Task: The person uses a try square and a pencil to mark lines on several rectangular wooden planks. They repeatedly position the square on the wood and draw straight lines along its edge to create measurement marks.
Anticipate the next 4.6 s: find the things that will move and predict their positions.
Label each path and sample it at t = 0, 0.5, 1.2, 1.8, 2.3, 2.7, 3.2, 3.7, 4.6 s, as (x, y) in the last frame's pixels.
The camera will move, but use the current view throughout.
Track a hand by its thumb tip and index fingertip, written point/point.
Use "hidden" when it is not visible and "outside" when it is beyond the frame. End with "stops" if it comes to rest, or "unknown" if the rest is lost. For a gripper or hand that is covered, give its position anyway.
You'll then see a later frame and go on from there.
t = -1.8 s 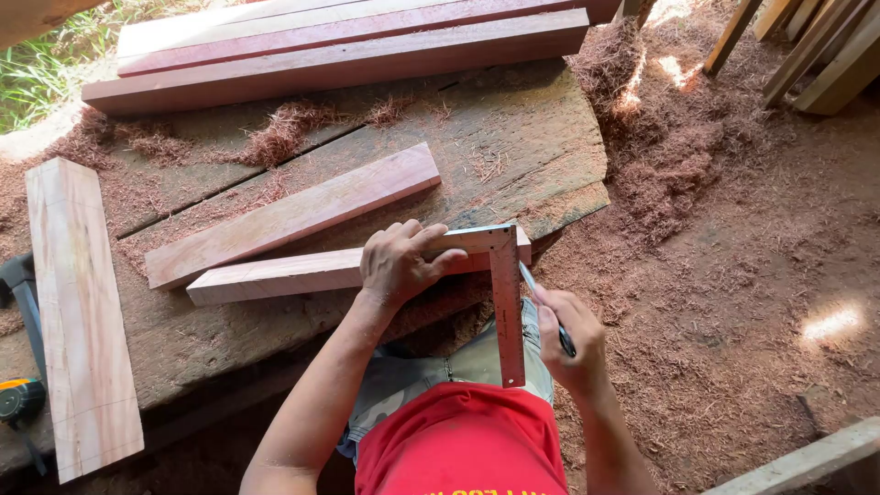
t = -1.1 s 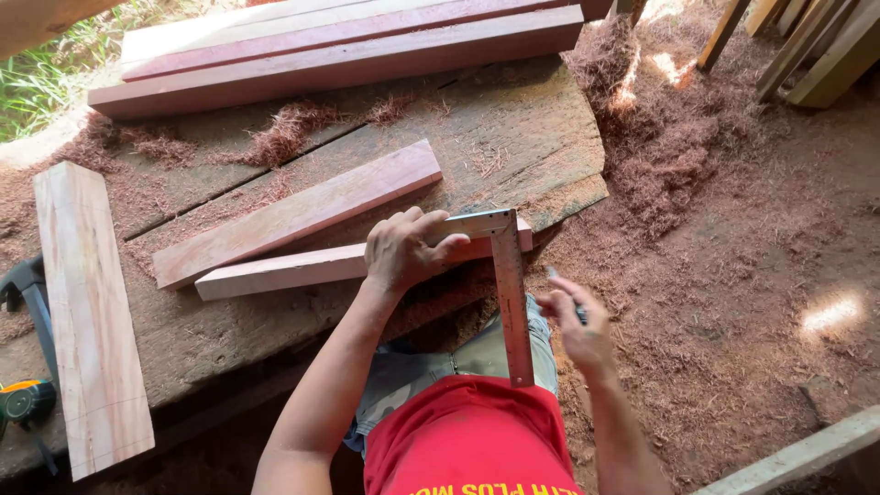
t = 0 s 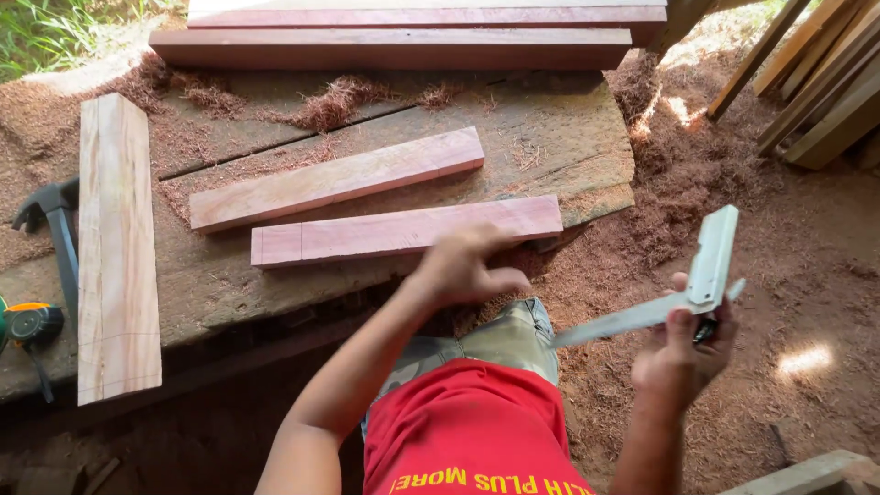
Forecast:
metal try square: (694, 296) (573, 329) (609, 277) (525, 216) stops
pen with black grip: (718, 312) (654, 328) (646, 328) (548, 275) (544, 279) (544, 280) (651, 272) (565, 228) (572, 268)
pink wooden plank with pencil lines: (407, 231) (407, 231) (433, 236) (443, 228) stops
left hand: (524, 288)/(519, 236) (508, 323)/(510, 319) (503, 262)/(482, 214) (506, 275)/(531, 223) (505, 275)/(532, 224) (503, 276)/(531, 226) stops
right hand: (684, 304)/(711, 290) (630, 349)/(627, 327) (632, 309)/(631, 301) (538, 258)/(535, 250) (530, 262)/(528, 250) (531, 264)/(529, 251) (690, 291)/(669, 262) (564, 222)/(560, 222) (561, 260)/(552, 267)

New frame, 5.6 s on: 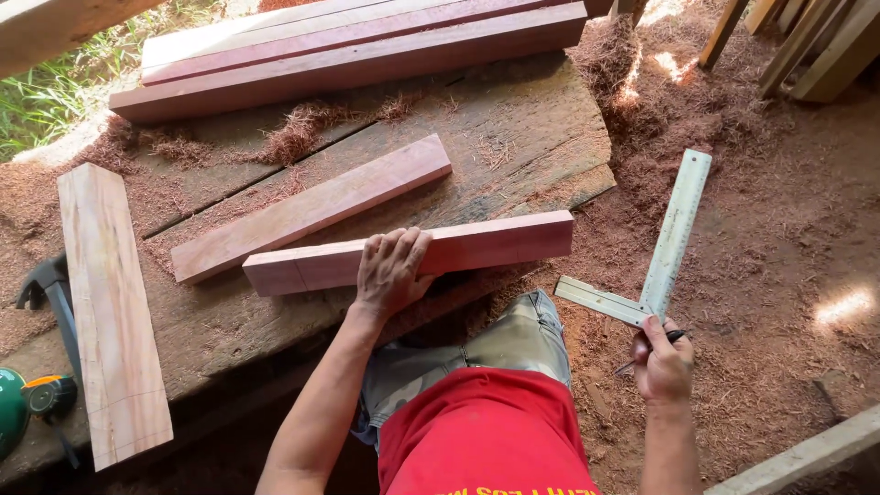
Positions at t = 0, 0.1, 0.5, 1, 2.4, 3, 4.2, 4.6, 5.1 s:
metal try square: (660, 282) (657, 280) (641, 276) (526, 268) (463, 235) stops
pen with black grip: (652, 349) (649, 349) (641, 345) (587, 281) (549, 238) (538, 241) (498, 256) (484, 255) (500, 245)
pink wooden plank with pencil lines: (410, 253) (401, 252) (387, 246) (382, 255) (375, 244) stops
left hand: (434, 276)/(427, 233) (422, 277)/(417, 231) (430, 274)/(398, 229) (438, 288)/(411, 214) (400, 225)/(405, 207) stops
right hand: (654, 316)/(647, 321) (652, 317)/(643, 321) (633, 314)/(640, 299) (565, 269)/(561, 260) (529, 231)/(536, 210) (588, 249)/(556, 241) (493, 261)/(496, 241) (479, 261)/(482, 239) (495, 248)/(494, 230)

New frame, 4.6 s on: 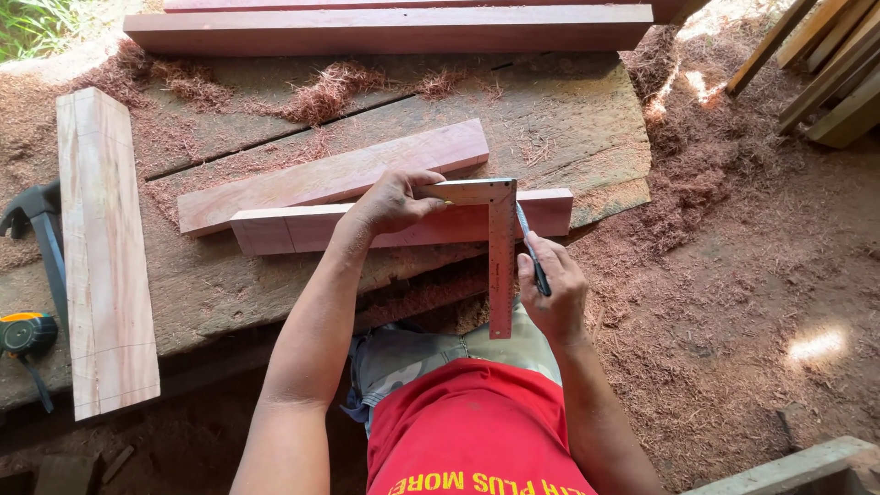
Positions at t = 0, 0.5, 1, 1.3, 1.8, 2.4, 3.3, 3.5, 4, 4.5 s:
metal try square: (500, 224) (501, 222) (503, 223) (505, 219) (504, 219) (503, 221) (526, 217) (542, 213) stops
pen with black grip: (532, 249) (550, 240) (562, 259) (549, 247) (553, 252) (543, 254) (542, 281) (553, 277) (590, 251) (594, 222)
left hand: (441, 206)/(449, 189) (442, 206)/(448, 189) (442, 204)/(449, 189) (442, 200)/(447, 180) (443, 201)/(447, 182) (441, 204)/(445, 183) (475, 204)/(482, 193) (493, 195)/(497, 174) (485, 196)/(491, 170) (482, 199)/(490, 172)
right hand: (526, 253)/(533, 232) (544, 243)/(546, 224) (558, 262)/(556, 245) (546, 249)/(544, 231) (549, 254)/(549, 237) (542, 248)/(541, 233) (529, 269)/(527, 263) (542, 265)/(539, 259) (559, 250)/(567, 239) (557, 219)/(570, 215)

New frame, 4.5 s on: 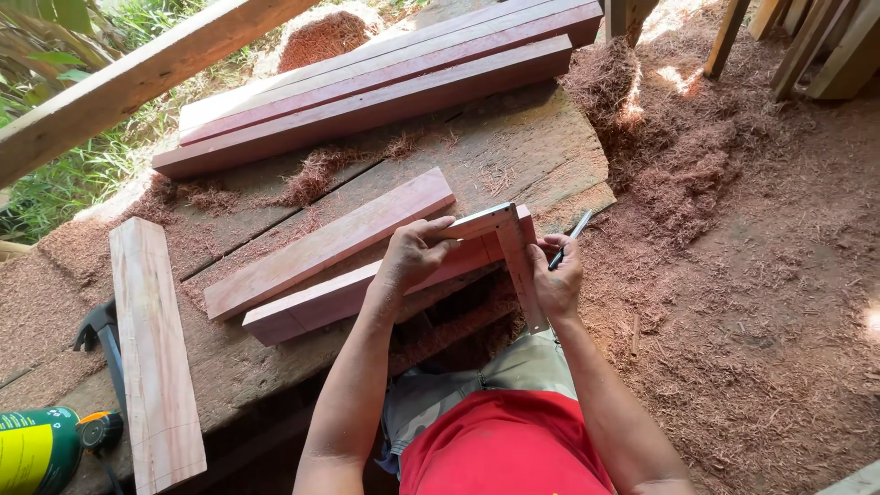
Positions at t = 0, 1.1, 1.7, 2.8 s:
pen with black grip: (571, 239) (580, 249) (546, 270) (541, 325)
right hand: (534, 245)/(546, 238) (586, 254)/(591, 225) (548, 271)/(543, 251) (528, 311)/(535, 297)

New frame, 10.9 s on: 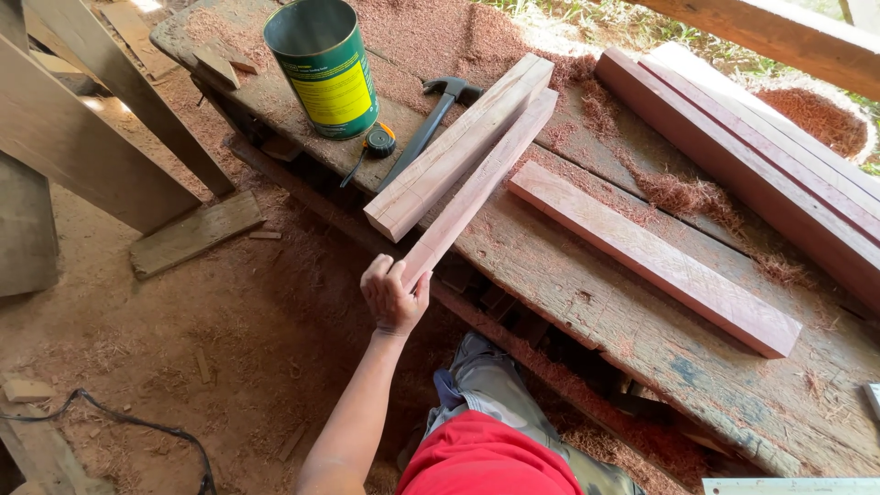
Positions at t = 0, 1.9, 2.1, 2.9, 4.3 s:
metal try square: (825, 487) (825, 487) (825, 487) (825, 487) (716, 374)
pink wooden plank with pencil lines: (478, 190) (486, 160) (486, 160) (486, 160) hidden
pale wooden plank: (467, 148) (442, 163) (444, 164) (464, 148) hidden
left hand: (427, 271)/(403, 261) (355, 248)/(354, 220) (360, 251)/(360, 221) (405, 209)/(364, 191) unknown

